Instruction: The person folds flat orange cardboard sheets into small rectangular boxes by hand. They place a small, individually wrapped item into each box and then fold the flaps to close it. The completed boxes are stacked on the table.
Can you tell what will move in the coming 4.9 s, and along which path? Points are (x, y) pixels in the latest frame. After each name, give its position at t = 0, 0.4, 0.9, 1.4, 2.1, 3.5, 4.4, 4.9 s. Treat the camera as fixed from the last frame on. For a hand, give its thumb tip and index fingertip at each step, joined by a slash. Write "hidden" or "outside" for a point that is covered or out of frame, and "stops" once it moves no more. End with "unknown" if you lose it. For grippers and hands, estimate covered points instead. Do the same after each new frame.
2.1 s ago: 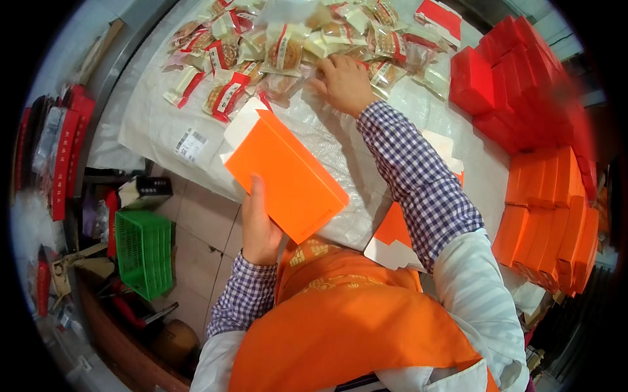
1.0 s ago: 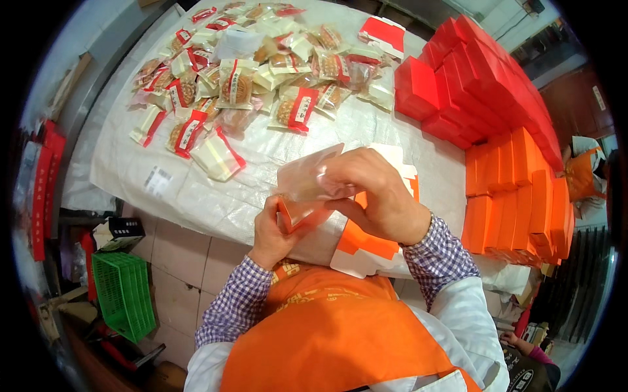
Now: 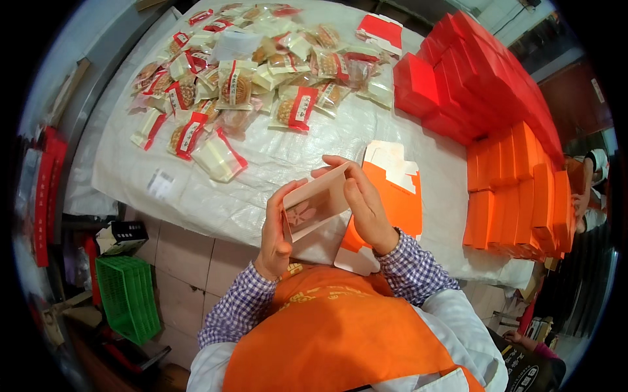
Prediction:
orange cardboard box: (316, 204) (312, 205) (311, 207) (314, 207) (322, 225) (319, 227) (317, 215) (318, 215)
left hand: (288, 241)/(294, 185) (295, 208)/(297, 188) (283, 204)/(297, 192) (292, 205)/(298, 192) (304, 246)/(311, 210) (316, 246)/(317, 211) (305, 235)/(317, 217) (306, 236)/(317, 217)
right hand: (345, 180)/(329, 157) (340, 185)/(316, 176) (339, 190)/(318, 181) (331, 191)/(317, 188) (345, 233)/(324, 196) (330, 242)/(322, 207) (334, 230)/(321, 208) (334, 229)/(320, 209)

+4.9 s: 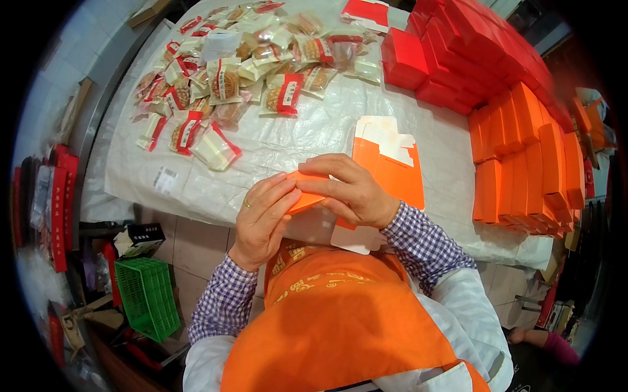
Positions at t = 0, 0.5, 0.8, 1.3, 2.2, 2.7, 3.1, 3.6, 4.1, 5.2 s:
orange cardboard box: (307, 193) (305, 192) (309, 188) (286, 192) (318, 204) (593, 218) (573, 173) stops
orange cardboard box: (386, 176) (386, 176) (386, 176) (386, 176) (386, 176) (386, 176) (386, 176) (379, 188) (366, 187) (362, 206)
left hand: (291, 212)/(298, 191) (288, 209)/(296, 189) (294, 205)/(302, 185) (291, 171)/(280, 146) (309, 194)/(303, 161) (367, 193)/(354, 158) (363, 207)/(365, 190) (340, 192)/(336, 174) (340, 185)/(335, 172) (343, 178)/(350, 167)
right hand: (319, 203)/(300, 183) (318, 201)/(299, 179) (324, 196)/(306, 172) (309, 173)/(300, 160) (366, 255)/(370, 211) (584, 240)/(585, 232) (584, 212)/(588, 213) (422, 197)/(421, 182) (395, 196)/(395, 188) (417, 188)/(423, 156)

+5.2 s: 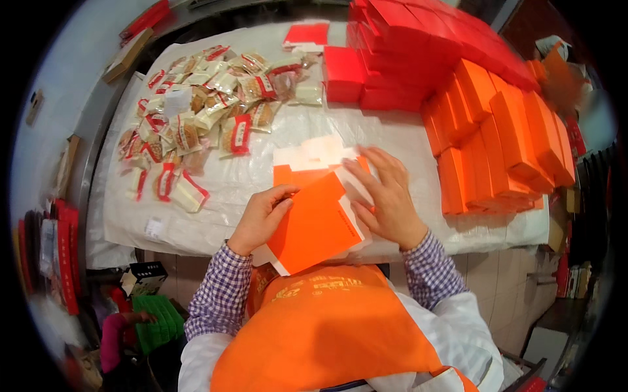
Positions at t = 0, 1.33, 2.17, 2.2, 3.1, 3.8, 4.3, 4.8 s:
orange cardboard box: (312, 223) (320, 249) (311, 196) (312, 195) (317, 220) (323, 243) (327, 249) (329, 252)
left hand: (289, 202)/(296, 191) (318, 257)/(314, 213) (316, 215)/(305, 201) (317, 217)/(306, 202) (305, 219)/(281, 182) (294, 216)/(297, 211) (307, 225)/(308, 208) (300, 224)/(313, 213)
right hand: (358, 197)/(351, 167) (338, 225)/(324, 217) (323, 195)/(344, 160) (325, 193)/(345, 158) (332, 192)/(333, 159) (350, 202)/(339, 193) (348, 220)/(343, 205) (357, 221)/(339, 209)

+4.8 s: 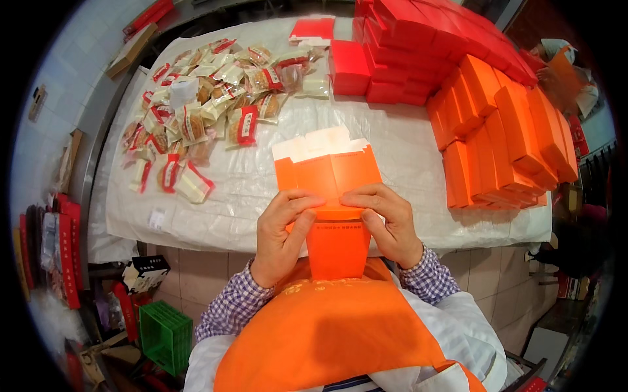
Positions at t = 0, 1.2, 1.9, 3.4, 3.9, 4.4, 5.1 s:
orange cardboard box: (338, 240) (342, 242) (345, 238) (268, 196) (273, 198) (280, 200) (293, 213)
left hand: (308, 212)/(321, 202) (330, 236)/(329, 211) (330, 235)/(319, 212) (234, 200)/(256, 188) (243, 198)/(263, 187) (257, 200)/(270, 191) (271, 211)/(282, 207)
right hand: (365, 210)/(347, 198) (370, 226)/(353, 208) (370, 221)/(353, 203) (325, 208)/(323, 196) (324, 207)/(328, 199) (328, 202)/(334, 197) (332, 217)/(325, 194)

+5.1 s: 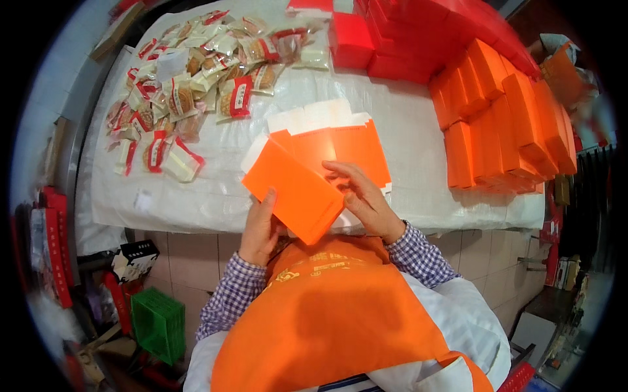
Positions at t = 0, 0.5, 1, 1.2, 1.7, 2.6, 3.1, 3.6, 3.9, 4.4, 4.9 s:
orange cardboard box: (292, 190) (302, 218) (300, 215) (300, 222) (293, 210) (294, 205) (287, 221) (294, 223) (296, 220) (276, 218) (269, 222)
wrapped pastry packet: (234, 98) (234, 98) (234, 98) (234, 98) (234, 98) (234, 98) (234, 98) (234, 98) (234, 98) (234, 98) (236, 135)
left hand: (270, 188)/(280, 183) (293, 217)/(290, 197) (294, 211)/(287, 188) (294, 216)/(286, 194) (282, 207)/(277, 193) (296, 218)/(262, 186) (251, 222)/(257, 186) (260, 212)/(274, 201) (264, 203)/(270, 206) (247, 210)/(252, 206) (241, 218)/(242, 209)
right hand: (339, 194)/(330, 169) (323, 226)/(326, 220) (325, 231)/(325, 216) (323, 239)/(322, 223) (318, 211)/(318, 216) (317, 179)/(309, 145) (308, 198)/(294, 173) (313, 190)/(308, 186) (312, 186)/(311, 187) (260, 121)/(262, 106) (237, 139)/(242, 119)

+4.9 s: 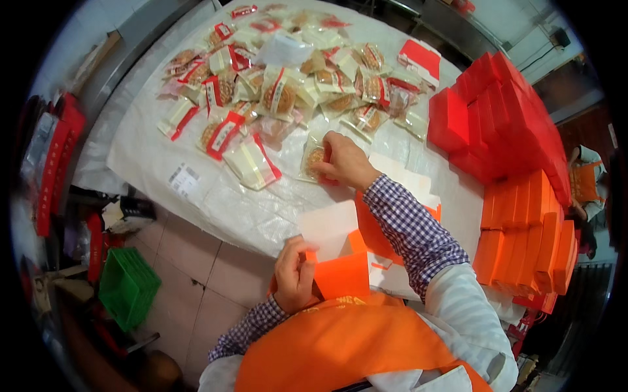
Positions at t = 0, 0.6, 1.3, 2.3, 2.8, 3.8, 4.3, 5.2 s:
orange cardboard box: (339, 271) (361, 278) (383, 284) (387, 282) stops
wrapped pastry packet: (319, 162) (380, 245) (392, 260) hidden hidden hidden hidden hidden
left hand: (310, 257)/(314, 249) (338, 264)/(336, 254) (369, 268)/(364, 257) (370, 262)/(371, 243) (374, 274)/(379, 253) (376, 271)/(388, 257) (378, 272)/(388, 259) (371, 275)/(386, 258)
right hand: (316, 166)/(328, 146) (383, 252)/(406, 225) (414, 250)/(420, 223) (405, 274)/(400, 253) (394, 283)/(396, 255) (402, 274)/(400, 256) (407, 272)/(401, 261) (412, 268)/(399, 257)

